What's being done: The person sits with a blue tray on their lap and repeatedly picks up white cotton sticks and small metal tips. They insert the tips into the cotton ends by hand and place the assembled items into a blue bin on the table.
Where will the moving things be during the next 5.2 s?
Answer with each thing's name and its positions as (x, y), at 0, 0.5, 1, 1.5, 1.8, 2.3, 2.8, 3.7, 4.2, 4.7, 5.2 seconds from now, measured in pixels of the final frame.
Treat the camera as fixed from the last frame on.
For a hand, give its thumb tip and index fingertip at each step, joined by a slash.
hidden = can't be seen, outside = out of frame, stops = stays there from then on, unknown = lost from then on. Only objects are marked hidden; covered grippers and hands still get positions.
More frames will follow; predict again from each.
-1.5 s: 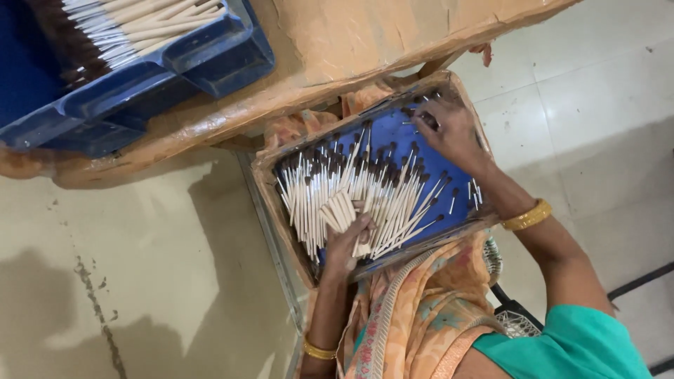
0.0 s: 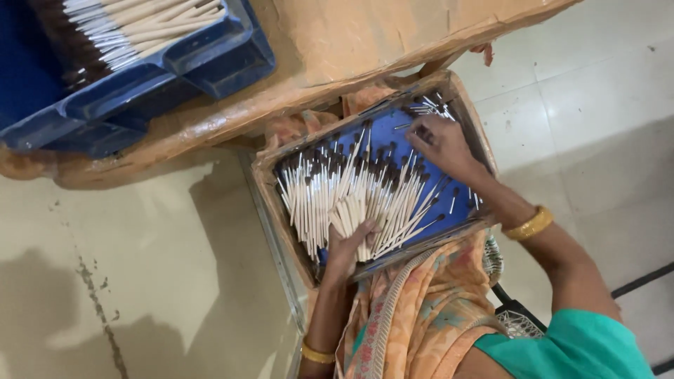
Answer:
bundle of wooden brush handles: (352, 223) (363, 218) (374, 218) (349, 219) (361, 216) (347, 233) (360, 211) (343, 220) (372, 204) (360, 222) (360, 211)
bristle tip with metal ferrule: (411, 135) (405, 174) hidden hidden hidden hidden hidden hidden hidden hidden hidden
bristle tip with metal ferrule: hidden hidden hidden (387, 162) (404, 177) hidden hidden hidden hidden hidden hidden
left hand: (367, 219)/(366, 207) (385, 214)/(385, 202) (374, 223)/(375, 205) (367, 216)/(367, 204) (382, 211)/(381, 203) (361, 237)/(360, 230) (378, 208)/(382, 196) (359, 223)/(360, 217) (387, 200)/(392, 191) (369, 223)/(370, 211) (379, 204)/(377, 189)
right hand: (411, 139)/(413, 134) (409, 166)/(407, 169) (395, 163)/(395, 164) (393, 156)/(392, 155) (400, 176)/(397, 178) (434, 128)/(433, 115) (409, 160)/(407, 159) (416, 118)/(407, 104) (413, 161)/(411, 161) (408, 148)/(407, 139) (422, 133)/(422, 130)

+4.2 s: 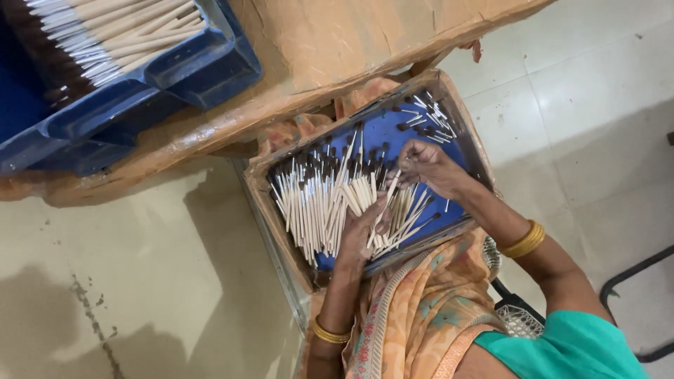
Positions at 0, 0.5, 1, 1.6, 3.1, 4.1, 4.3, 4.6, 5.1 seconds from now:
bundle of wooden brush handles: (364, 207) (354, 226) (352, 215) (376, 218) (335, 239) (340, 235) (333, 232) (347, 217) (364, 217)
left hand: (379, 203)/(383, 193) (362, 227)/(363, 214) (371, 207)/(369, 192) (379, 220)/(380, 205) (348, 237)/(347, 225) (351, 240)/(348, 225) (348, 235)/(349, 226) (364, 214)/(366, 201) (372, 219)/(373, 206)
right hand: (404, 162)/(402, 163) (398, 150)/(397, 141) (411, 134)/(411, 131) (393, 177)/(395, 177) (400, 127)/(399, 119) (414, 115)/(410, 100) (410, 111)/(407, 99) (396, 146)/(398, 142) (384, 179)/(383, 180)

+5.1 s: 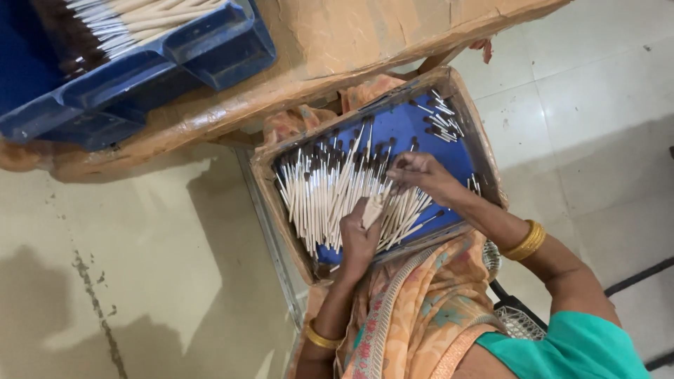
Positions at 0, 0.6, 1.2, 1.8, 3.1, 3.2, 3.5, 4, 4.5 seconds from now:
bundle of wooden brush handles: (371, 212) (347, 224) (380, 218) (378, 217) (361, 213) (363, 214) (340, 232) (353, 213) (365, 221)
bristle tip with metal ferrule: hidden (398, 144) (396, 175) (398, 174) hidden hidden hidden hidden hidden
left hand: (379, 214)/(380, 201) (366, 218)/(369, 213) (381, 214)/(382, 201) (383, 220)/(386, 205) (379, 213)/(384, 205) (380, 212)/(381, 205) (352, 234)/(357, 229) (369, 209)/(374, 199) (369, 220)/(368, 207)
right hand: (393, 175)/(392, 176) (401, 139)/(401, 130) (395, 173)/(398, 173) (396, 171)/(397, 171) (396, 179)/(395, 179) (393, 180)/(392, 182) (420, 131)/(414, 120) (400, 164)/(396, 160) (396, 163)/(397, 161)

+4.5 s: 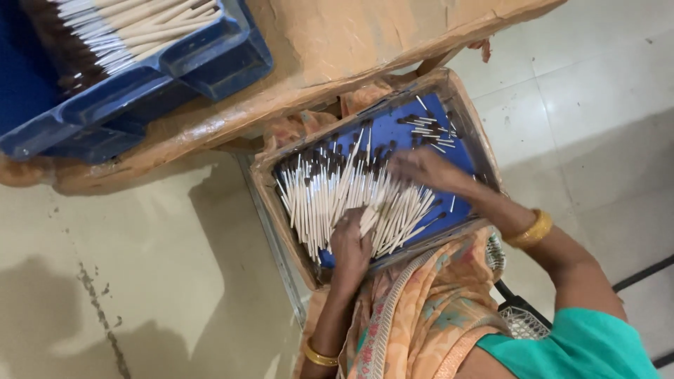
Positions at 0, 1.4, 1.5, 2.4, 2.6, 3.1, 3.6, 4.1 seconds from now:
bundle of wooden brush handles: (365, 221) (339, 229) (337, 228) (364, 208) (366, 210) (364, 218) (348, 217) (371, 214)
left hand: (369, 220)/(368, 208) (350, 232)/(352, 227) (349, 233)/(351, 229) (378, 212)/(385, 202) (380, 214)/(386, 206) (368, 226)/(368, 210) (364, 218)/(367, 207) (380, 215)/(379, 199)
right hand: (395, 163)/(396, 160) (428, 126)/(422, 112) (429, 121)/(422, 109) (406, 169)/(402, 169) (407, 176)/(405, 177) (405, 160)/(399, 159) (398, 144)/(398, 136) (395, 176)/(396, 177)

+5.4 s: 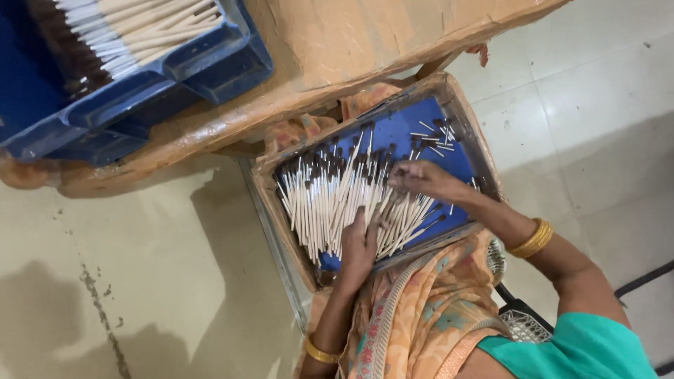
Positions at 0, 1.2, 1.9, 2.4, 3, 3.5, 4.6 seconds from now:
bundle of wooden brush handles: (366, 215) (360, 215) (342, 222) (369, 217) hidden hidden hidden
left hand: (376, 219)/(379, 211) (380, 219)/(384, 215) (349, 229)/(350, 214) (387, 219)/(389, 209) (355, 237)/(353, 225) (373, 223)/(380, 215) (337, 218)/(336, 210)
right hand: (394, 177)/(395, 178) (394, 190)/(393, 190) (410, 127)/(412, 120) (400, 186)/(398, 187) (423, 143)/(417, 134) (393, 182)/(392, 184) unknown

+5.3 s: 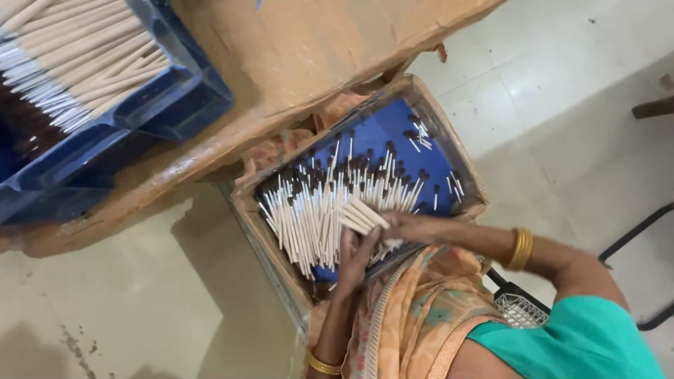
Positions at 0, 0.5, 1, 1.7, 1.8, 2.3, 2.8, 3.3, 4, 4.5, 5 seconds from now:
bundle of wooden brush handles: (364, 218) (376, 238) (372, 241) (371, 246) (376, 244) (378, 244) (374, 252) (371, 249) (371, 253) (382, 258) (392, 204)
left hand: (373, 228)/(365, 208) (384, 231)/(387, 219) (382, 231)/(386, 221) (382, 236)/(383, 214) (390, 241)/(386, 219) (387, 253)/(387, 233) (384, 262)/(390, 225) (383, 254)/(385, 219) (377, 262)/(387, 220) (378, 263)/(387, 222) (386, 253)/(389, 222)
right hand: (376, 238)/(362, 228) (401, 258)/(399, 256) (406, 247)/(389, 244) (398, 230)/(391, 224) (390, 231)/(384, 228) (388, 244)/(384, 244) (403, 252)/(385, 235) (396, 228)/(391, 215) (402, 254)/(376, 248) (400, 246)/(378, 248) (386, 220)/(381, 217)

